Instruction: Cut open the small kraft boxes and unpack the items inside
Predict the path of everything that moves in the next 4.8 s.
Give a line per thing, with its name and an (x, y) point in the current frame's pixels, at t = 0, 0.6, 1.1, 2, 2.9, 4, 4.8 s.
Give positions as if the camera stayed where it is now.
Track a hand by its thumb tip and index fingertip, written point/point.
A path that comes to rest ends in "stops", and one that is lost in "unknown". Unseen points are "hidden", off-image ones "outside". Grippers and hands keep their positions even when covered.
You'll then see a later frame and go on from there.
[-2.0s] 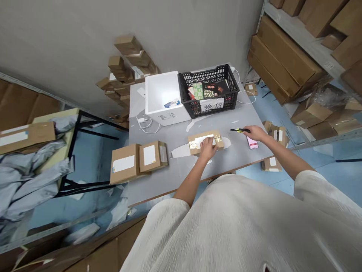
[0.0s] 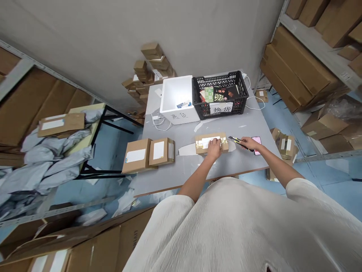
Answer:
black and yellow utility knife: (238, 141) (234, 143) (233, 144) (232, 142) (224, 134) (230, 139) (233, 141)
left hand: (221, 149)/(221, 139) (216, 143)/(218, 134) (217, 141)/(218, 132) (217, 142)/(217, 134) (211, 152)/(211, 147) (222, 145)/(216, 136) (217, 153)/(221, 142)
right hand: (236, 142)/(240, 145) (237, 146)/(234, 142) (236, 147)/(233, 142) (236, 145)/(233, 140) (226, 138)/(224, 134) (229, 143)/(230, 141) (233, 141)/(234, 145)

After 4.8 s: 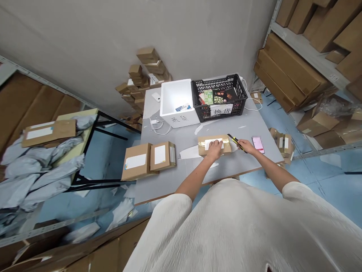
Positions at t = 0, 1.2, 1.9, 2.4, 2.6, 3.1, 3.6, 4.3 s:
left hand: (220, 153)/(223, 142) (220, 153)/(223, 144) (219, 142)/(220, 136) (220, 144)/(222, 136) (220, 143)/(221, 135) (220, 143)/(221, 136) (220, 142)/(220, 137) (218, 150)/(214, 141)
right hand: (235, 141)/(236, 145) (238, 148)/(241, 150) (240, 146)/(238, 145) (239, 149)/(237, 144) (239, 149)/(236, 144) (237, 147)/(235, 142) (238, 146)/(236, 141) (240, 143)/(239, 138)

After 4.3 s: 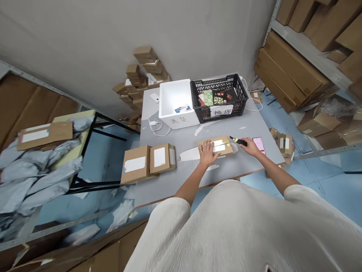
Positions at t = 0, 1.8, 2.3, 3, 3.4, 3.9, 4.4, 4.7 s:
small taped kraft box with white label: (215, 147) (222, 143) (223, 147) (222, 146) stops
black and yellow utility knife: (239, 141) (239, 142) (239, 140) (234, 136) (222, 145) (218, 146) stops
right hand: (240, 145)/(239, 140) (238, 146)/(240, 145) (237, 141)/(239, 140) (235, 138)/(233, 137) (224, 147)/(222, 145) (220, 147)/(219, 146) stops

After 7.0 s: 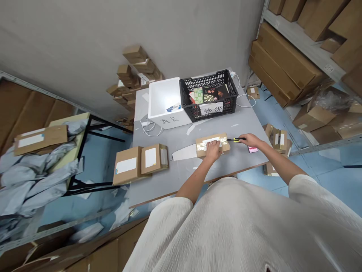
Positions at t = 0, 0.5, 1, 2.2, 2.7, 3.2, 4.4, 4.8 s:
black and yellow utility knife: (238, 139) (230, 138) (237, 143) (234, 146) (233, 144) (234, 142) (218, 135) (219, 142)
left hand: (221, 152)/(221, 142) (221, 153)/(221, 144) (221, 153)/(221, 144) (217, 143)/(219, 135) (217, 143)/(218, 135) (217, 142)/(218, 136) (206, 154)/(207, 150) (205, 146)/(205, 141)
right hand: (239, 140)/(238, 141) (234, 137)/(232, 137) (237, 144)/(241, 147) (237, 150)/(234, 145) (234, 147)/(232, 142) (238, 144)/(235, 139) (220, 138)/(220, 136) (219, 145)/(220, 143)

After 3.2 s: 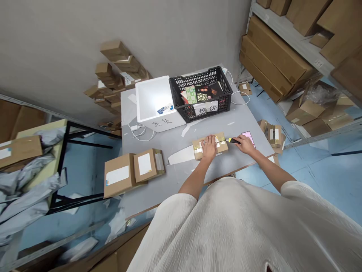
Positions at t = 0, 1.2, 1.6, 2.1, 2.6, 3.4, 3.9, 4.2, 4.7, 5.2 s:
small taped kraft box with white label: (210, 146) (211, 146) (208, 146) (207, 146) (200, 147) stops
black and yellow utility knife: (232, 141) (214, 135) (215, 143) (218, 139) (220, 148) (218, 143) (224, 149) (224, 146) (222, 149) (220, 147)
left hand: (215, 143)/(215, 135) (204, 155)/(205, 151) (203, 148)/(202, 142) (218, 149)/(208, 137) (209, 155)/(209, 143) (212, 156)/(211, 147) (212, 156)/(211, 146) (207, 148)/(206, 138) stops
right hand: (236, 142)/(233, 137) (217, 138)/(217, 135) (217, 145)/(218, 142) (219, 142)/(220, 139) (215, 145)/(219, 145) (223, 142)/(222, 143) (226, 149)/(229, 151) (226, 146)/(227, 147) (224, 152)/(223, 148) (224, 149)/(222, 145)

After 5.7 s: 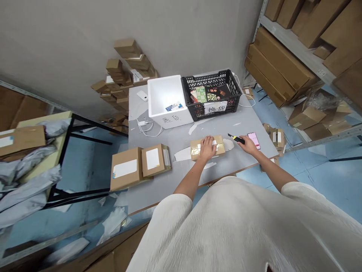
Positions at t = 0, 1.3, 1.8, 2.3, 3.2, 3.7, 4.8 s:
small taped kraft box with white label: (208, 147) (205, 140) (206, 142) (208, 146) (207, 147) (207, 144) (209, 149)
black and yellow utility knife: (237, 139) (241, 147) stops
left hand: (215, 145)/(215, 138) (209, 139)/(206, 134) (209, 143)/(207, 138) (210, 151)/(209, 145) (199, 153)/(189, 143) (199, 155)/(197, 148) (202, 164)/(205, 154)
right hand: (238, 142)/(238, 137) (240, 150)/(241, 149) (239, 149)/(242, 147) (221, 146)/(220, 138) (222, 141)/(221, 134) (216, 138)/(215, 132) (213, 144)/(214, 134)

